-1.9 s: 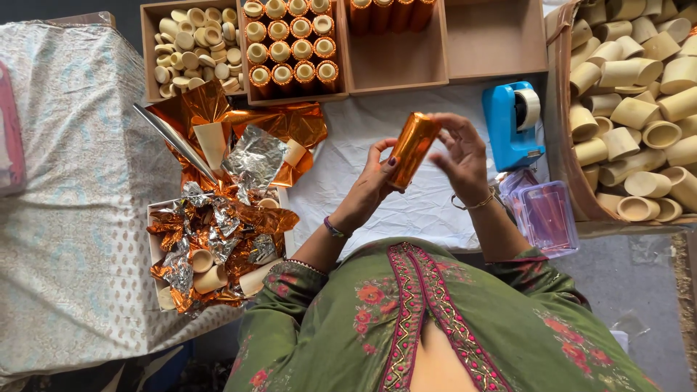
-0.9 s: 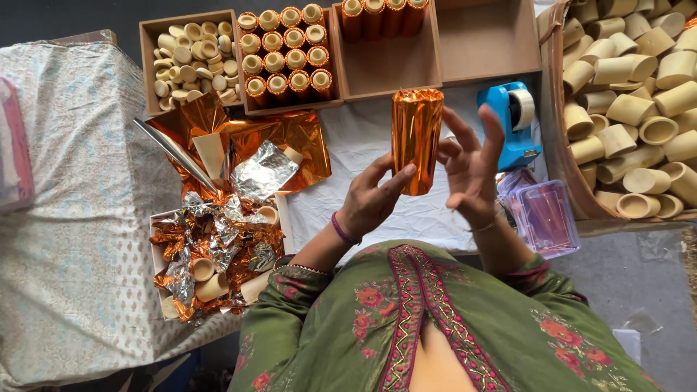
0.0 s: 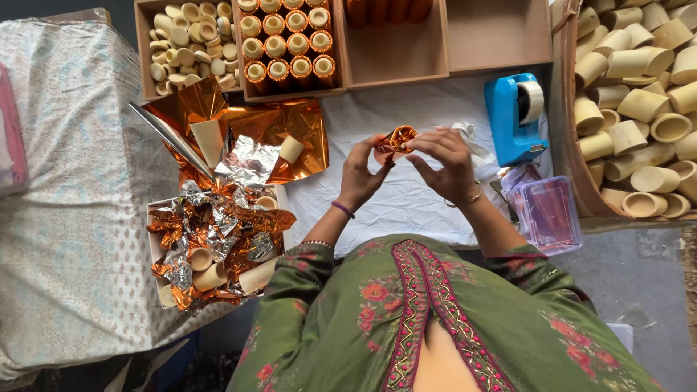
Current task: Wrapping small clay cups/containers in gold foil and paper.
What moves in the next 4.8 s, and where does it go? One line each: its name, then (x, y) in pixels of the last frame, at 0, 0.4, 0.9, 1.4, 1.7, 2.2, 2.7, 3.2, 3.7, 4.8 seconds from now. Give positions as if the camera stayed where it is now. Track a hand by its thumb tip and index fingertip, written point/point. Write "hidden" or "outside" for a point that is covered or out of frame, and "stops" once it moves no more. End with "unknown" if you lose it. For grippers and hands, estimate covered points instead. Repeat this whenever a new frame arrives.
orange foil-wrapped cylinder: (395, 143) (379, 152) (376, 155) (377, 158) (379, 157) (379, 154) (382, 160) (386, 159) (389, 153) (381, 153)
small round cream lid: hidden hidden hidden hidden hidden hidden hidden hidden (217, 35) (383, 151)
left hand: (393, 162)/(383, 136) (377, 167)/(368, 145) (382, 169)/(373, 146) (382, 170)/(375, 146) (380, 172)/(375, 145) (377, 175)/(359, 141) (258, 114)/(253, 102) (219, 58)/(204, 46) (214, 37)/(213, 33) (379, 153)/(378, 141)
right hand: (407, 158)/(410, 145) (392, 166)/(391, 157) (380, 178)/(375, 160) (373, 178)/(377, 161) (375, 177)/(375, 159) (376, 179)/(379, 153) (385, 172)/(383, 163) (388, 175)/(386, 169) (393, 170)/(391, 160) (388, 159)/(391, 138)

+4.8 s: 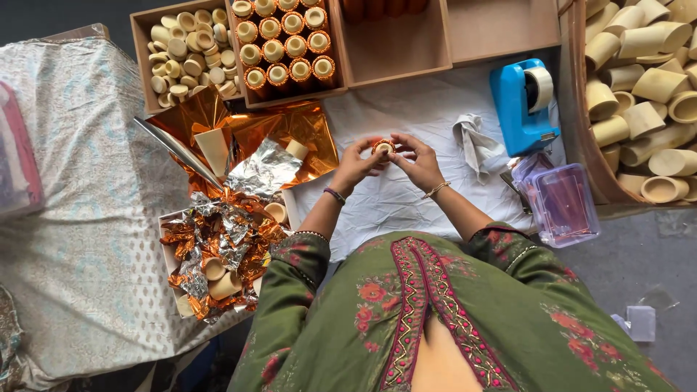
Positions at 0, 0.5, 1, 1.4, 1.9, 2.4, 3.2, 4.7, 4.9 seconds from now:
orange foil-wrapped cylinder: (382, 151) (382, 154) (380, 153) (382, 131) (376, 11) outside (395, 8) stops
small round cream lid: (383, 149) (383, 152) (381, 150) (383, 128) (377, 3) outside outside stops
left hand: (381, 151)/(379, 138) (383, 152)/(384, 144) (363, 146)/(365, 141) (346, 163)/(338, 150) (353, 164)/(344, 151) (354, 163)/(345, 149) (377, 146)/(368, 126) (380, 234)/(365, 190) (383, 235)/(368, 191)
right hand: (389, 157)/(391, 135) (388, 149)/(387, 143) (386, 159)/(394, 131) (387, 148)/(386, 107) (375, 30)/(387, 1) (361, 16)/outside (454, 161)/(457, 152) outside outside

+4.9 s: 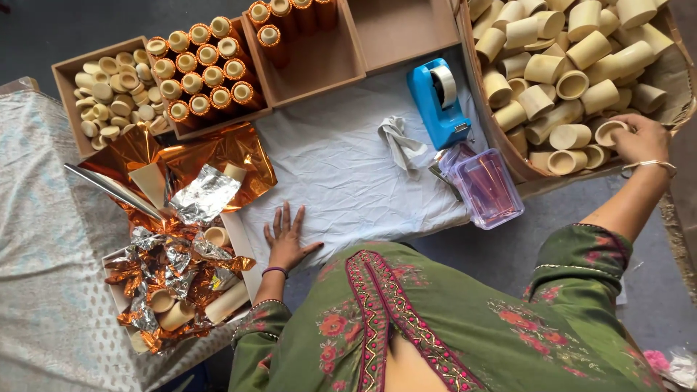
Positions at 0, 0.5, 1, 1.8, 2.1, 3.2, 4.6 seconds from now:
bare cream cylindrical cup: (613, 134) (586, 115) (325, 163) (309, 185) (309, 185) (309, 185) (326, 181)
white wiping rag: (400, 144) (400, 144) (400, 144) (393, 134) (398, 133) (392, 124) (333, 168)
left hand: (323, 247)/(302, 207) (322, 249)/(302, 210) (320, 245)/(299, 206) (294, 129)/(282, 108) (269, 60)/(267, 37) (267, 39)/(267, 24) (322, 198)/(317, 180)
right hand: (606, 134)/(609, 118) (615, 120)/(605, 108) (346, 181)/(336, 177) (388, 167)/(388, 145) (393, 168)/(393, 146) (388, 159)/(388, 137) (348, 188)/(336, 178)

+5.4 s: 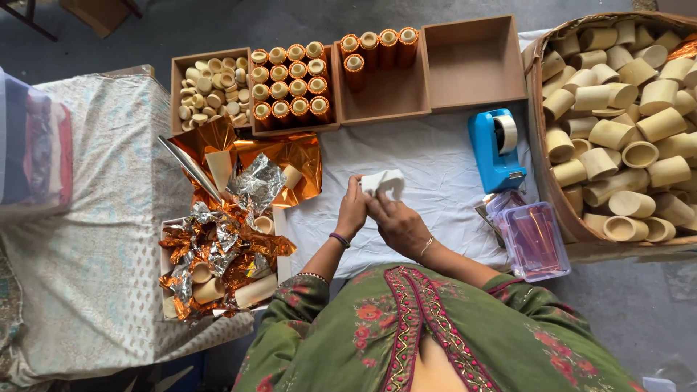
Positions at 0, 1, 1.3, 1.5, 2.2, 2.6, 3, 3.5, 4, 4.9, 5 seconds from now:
bare cream cylindrical cup: (372, 196) (379, 202) (383, 205) (372, 196) (380, 205) (371, 200) (387, 214) (374, 198) (374, 194) (378, 202) (379, 204)
white wiping rag: (383, 184) (382, 183) (384, 189) (401, 180) (397, 230) (373, 191) (397, 243) hidden hidden (396, 189) (387, 207)
left hand: (363, 188)/(366, 177) (366, 182)/(369, 175) (363, 177)/(371, 190) (347, 176)/(363, 184) (369, 187)/(370, 189) (355, 184)/(365, 193) (381, 209)/(378, 197) (363, 170)/(366, 182) (357, 166)/(361, 176) (367, 185)/(364, 188) (366, 186)/(364, 186)
right hand: (380, 220)/(366, 194) (378, 222)/(376, 182) (378, 224)/(379, 188) (384, 218)/(388, 194) (376, 228)/(374, 192) (375, 217)/(364, 185) (392, 233)/(374, 219) (370, 211)/(371, 172) (373, 214)/(369, 182) (383, 209)/(374, 184) (382, 215)/(377, 191)

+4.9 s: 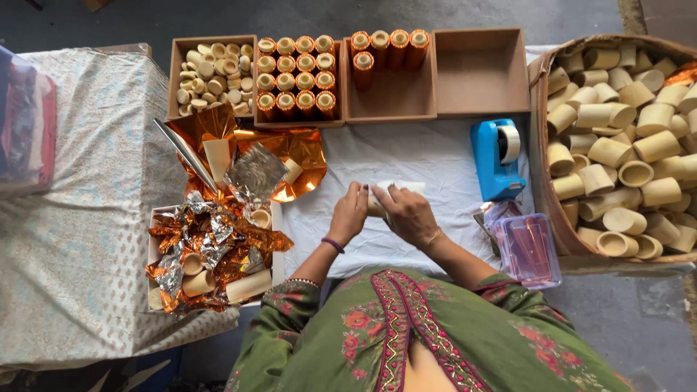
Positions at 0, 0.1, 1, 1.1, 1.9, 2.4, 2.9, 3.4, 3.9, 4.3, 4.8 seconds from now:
bare cream cylindrical cup: (377, 205) (378, 206) (389, 208) (385, 203) (380, 207) (374, 201) (402, 199) (387, 183) (382, 187) (368, 197) (378, 204)
white wiping rag: (396, 193) (386, 210) (390, 241) (392, 191) (383, 198) (394, 187) (400, 195) (402, 194) (403, 177) (406, 174) (409, 175)
left hand: (367, 188)/(364, 190) (366, 188)/(364, 188) (386, 192)/(380, 182) (382, 190)/(376, 185) (373, 192)/(372, 188) (367, 192)/(368, 186) (400, 222)/(387, 202) (373, 189)/(377, 188) (359, 176)/(366, 180) (350, 180)/(359, 183) (366, 188)/(364, 182)
right hand: (382, 212)/(375, 187) (381, 218)/(377, 194) (385, 223)/(381, 206) (388, 210)/(388, 193) (383, 213)/(379, 191) (379, 209)/(376, 187) (422, 168)/(407, 171) (404, 177)/(401, 174) (402, 192)/(403, 181) (382, 213)/(391, 205) (394, 207)/(403, 193)

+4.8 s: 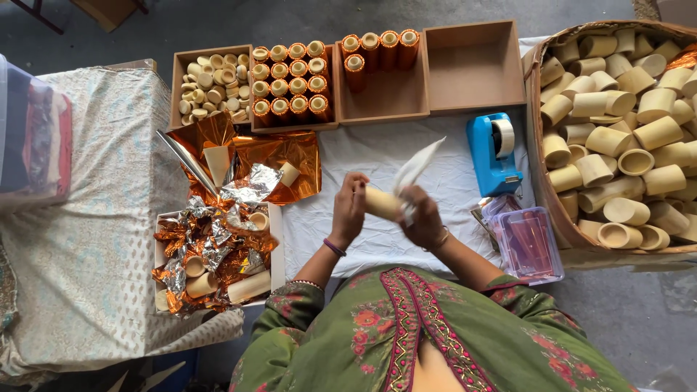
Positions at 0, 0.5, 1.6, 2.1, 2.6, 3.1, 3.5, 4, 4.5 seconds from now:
bare cream cylindrical cup: (382, 204) (368, 202) (388, 192) (405, 195) (415, 213) (411, 213) (382, 204) (372, 191) (369, 195)
white wiping rag: (413, 174) (376, 191) (394, 220) (420, 165) (441, 184) (435, 180) (406, 176) (403, 176) (399, 189)
left hand: (370, 188)/(368, 182) (357, 179)/(361, 186) (366, 191)/(367, 185) (407, 203)/(413, 205) (413, 217)/(410, 177) (411, 213)/(419, 177) (375, 195)/(394, 168) (359, 181)/(372, 179) (352, 182)/(367, 187)
right hand: (398, 207)/(408, 192) (372, 230)/(366, 212) (399, 200)/(391, 188) (418, 173)/(424, 179) (424, 182)/(426, 195) (417, 175)/(427, 191) (396, 199)/(403, 187) (391, 197)/(398, 187) (385, 205)/(392, 187)

